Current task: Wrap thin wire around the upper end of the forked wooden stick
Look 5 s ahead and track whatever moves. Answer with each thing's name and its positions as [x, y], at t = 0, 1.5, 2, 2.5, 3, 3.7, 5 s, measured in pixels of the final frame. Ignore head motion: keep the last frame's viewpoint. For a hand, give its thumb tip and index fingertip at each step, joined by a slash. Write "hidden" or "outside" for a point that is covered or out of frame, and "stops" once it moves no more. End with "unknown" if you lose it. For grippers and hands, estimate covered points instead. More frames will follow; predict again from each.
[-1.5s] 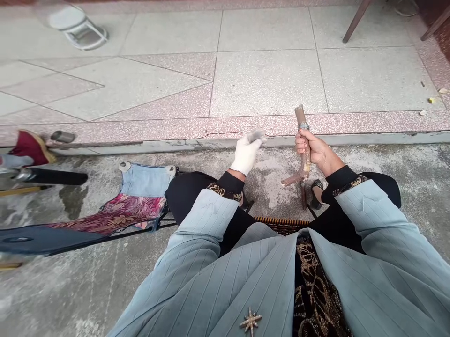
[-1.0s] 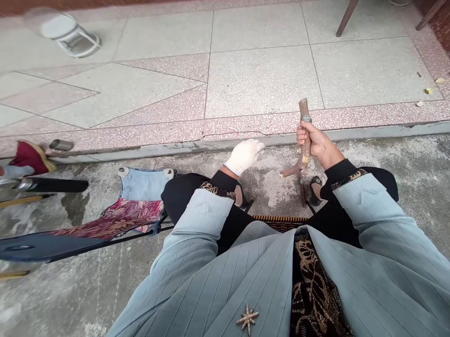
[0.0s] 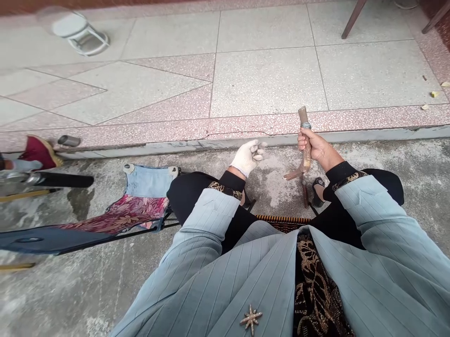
forked wooden stick: [307, 143] [294, 143] [300, 153] [312, 159] [293, 150] [300, 150] [298, 143]
coil of thin wire: [259, 148] [276, 144] [275, 157] [279, 169] [279, 166] [286, 158] [282, 167]
left hand: [260, 141]/[251, 150] [285, 150]/[286, 135] [279, 161]/[278, 164] [283, 176]/[285, 178] [285, 159]/[292, 158] [286, 163]/[288, 164] [283, 157]/[279, 165]
right hand: [297, 127]/[303, 133] [279, 146]/[290, 145] [291, 143]/[295, 153] [301, 164]/[313, 164] [280, 156]/[287, 154] [287, 145]/[290, 147] [283, 147]/[289, 145]

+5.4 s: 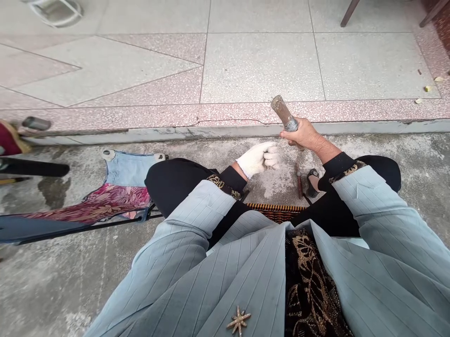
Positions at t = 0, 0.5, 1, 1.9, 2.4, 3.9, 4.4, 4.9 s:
forked wooden stick: [292, 126] [298, 132] [296, 144] [294, 134] [291, 134] [298, 144] [311, 131] [297, 115]
coil of thin wire: [276, 151] [281, 141] [282, 146] [275, 152] [268, 143] [273, 140] [277, 135] [277, 132]
left hand: [278, 143]/[269, 151] [276, 148]/[284, 144] [279, 155]/[284, 156] [277, 145]/[272, 150] [274, 146]/[272, 142] [281, 142]/[275, 146] [286, 135]/[280, 140] [284, 128]/[281, 137]
right hand: [279, 135]/[287, 131] [284, 133]/[291, 130] [281, 147]/[286, 144] [281, 134]/[286, 131] [278, 137]/[282, 135] [299, 144]/[293, 143] [297, 141]/[301, 134] [291, 117]/[294, 111]

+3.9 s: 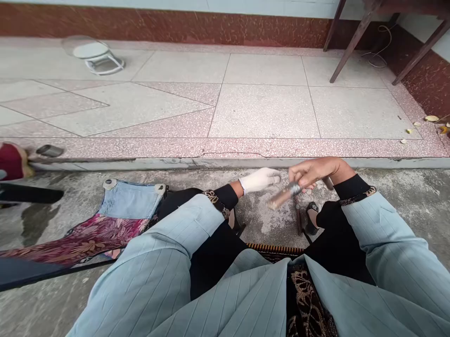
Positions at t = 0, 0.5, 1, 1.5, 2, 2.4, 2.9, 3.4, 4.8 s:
forked wooden stick: [300, 186] [311, 169] [298, 155] [296, 160] [305, 182] [304, 150] [311, 175] [304, 147] [294, 189]
coil of thin wire: [276, 178] [280, 174] [280, 173] [281, 172] [273, 169] [281, 176] [274, 169] [271, 162] [272, 170]
left hand: [283, 181]/[277, 184] [288, 175]/[282, 178] [286, 169]/[283, 178] [288, 173]/[284, 176] [279, 176]/[276, 179] [290, 178]/[284, 183] [282, 170]/[278, 174] [275, 163]/[280, 164] [273, 172]/[275, 170]
right hand: [300, 187]/[295, 184] [299, 178]/[301, 171] [292, 157]/[295, 151] [288, 150]/[293, 154] [301, 189]/[302, 185] [296, 143]/[301, 143] [310, 181]/[312, 176] [294, 142]/[300, 141] [290, 202]/[300, 196]

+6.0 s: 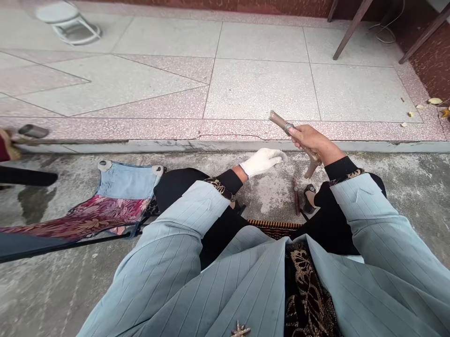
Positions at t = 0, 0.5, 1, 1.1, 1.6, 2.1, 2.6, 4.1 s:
forked wooden stick: [297, 137] [298, 165] [299, 143] [298, 141] [301, 164] [301, 139] [299, 168] [295, 146]
left hand: [280, 159]/[285, 161] [272, 157]/[276, 156] [283, 161]/[285, 165] [283, 164]/[284, 168] [279, 163]/[280, 166] [285, 168]/[283, 171] [276, 158]/[277, 162] [282, 160]/[283, 160]
right hand: [284, 127]/[290, 138] [293, 170]/[301, 173] [290, 144]/[300, 147] [287, 141]/[296, 146] [296, 170]/[306, 171] [290, 133]/[296, 143] [290, 172]/[305, 175] [282, 141]/[289, 141]

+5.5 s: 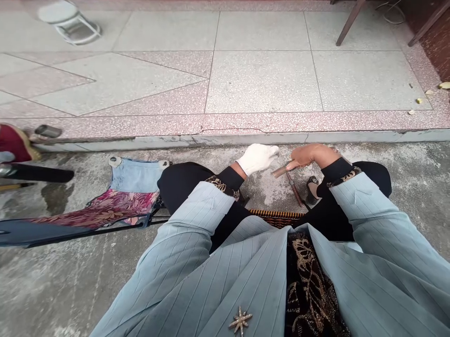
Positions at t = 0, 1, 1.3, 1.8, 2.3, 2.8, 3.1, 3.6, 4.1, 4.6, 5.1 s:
forked wooden stick: [297, 163] [289, 142] [305, 140] [298, 128] [305, 142] [301, 133] [299, 154] [307, 114] [297, 152] [301, 121] [296, 151]
coil of thin wire: [275, 154] [269, 139] [275, 142] [274, 139] [274, 148] [271, 139] [272, 137] [271, 140] [264, 131] [275, 144] [267, 132]
left hand: [276, 156]/[275, 154] [272, 143]/[273, 147] [277, 145]/[278, 149] [280, 143]/[281, 147] [278, 153]/[276, 158] [276, 145]/[277, 148] [275, 142]/[275, 145] [276, 145]/[275, 148] [266, 136]/[268, 138] [281, 149]/[280, 153] [269, 136]/[271, 140]
right hand: [286, 175]/[302, 167] [287, 143]/[287, 152] [298, 145]/[307, 145] [290, 120]/[294, 134] [294, 145]/[304, 147] [294, 129]/[297, 139] [292, 159]/[307, 158] [304, 94]/[301, 113] [291, 155]/[304, 158] [290, 106]/[295, 120] [291, 154]/[305, 155]

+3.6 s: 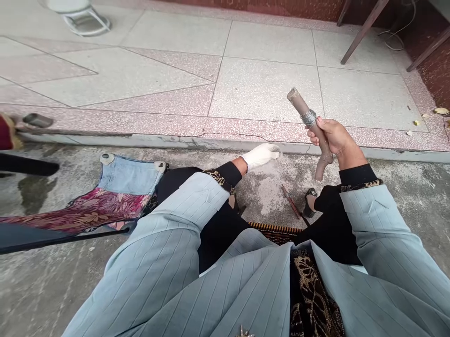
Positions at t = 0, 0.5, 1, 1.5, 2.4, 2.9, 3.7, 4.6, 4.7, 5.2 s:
forked wooden stick: [316, 130] [304, 168] [308, 136] [302, 165] [304, 163] [302, 147] [304, 167] [307, 163] [302, 172] [309, 136]
coil of thin wire: [277, 152] [270, 142] [281, 157] [273, 144] [271, 145] [279, 151] [280, 155] [279, 153] [279, 152] [283, 164]
left hand: [281, 157]/[280, 160] [272, 147]/[274, 150] [287, 162]/[285, 166] [275, 148]/[276, 152] [274, 150]/[275, 153] [285, 154]/[283, 158] [283, 161]/[284, 162] unknown
right hand: [316, 112]/[309, 128] [298, 170]/[311, 174] [300, 121]/[302, 134] [297, 168]/[310, 170] [300, 164]/[310, 169] [295, 147]/[302, 154] [301, 169]/[311, 173] [301, 161]/[308, 167] [296, 173]/[310, 175] [301, 125]/[305, 138]

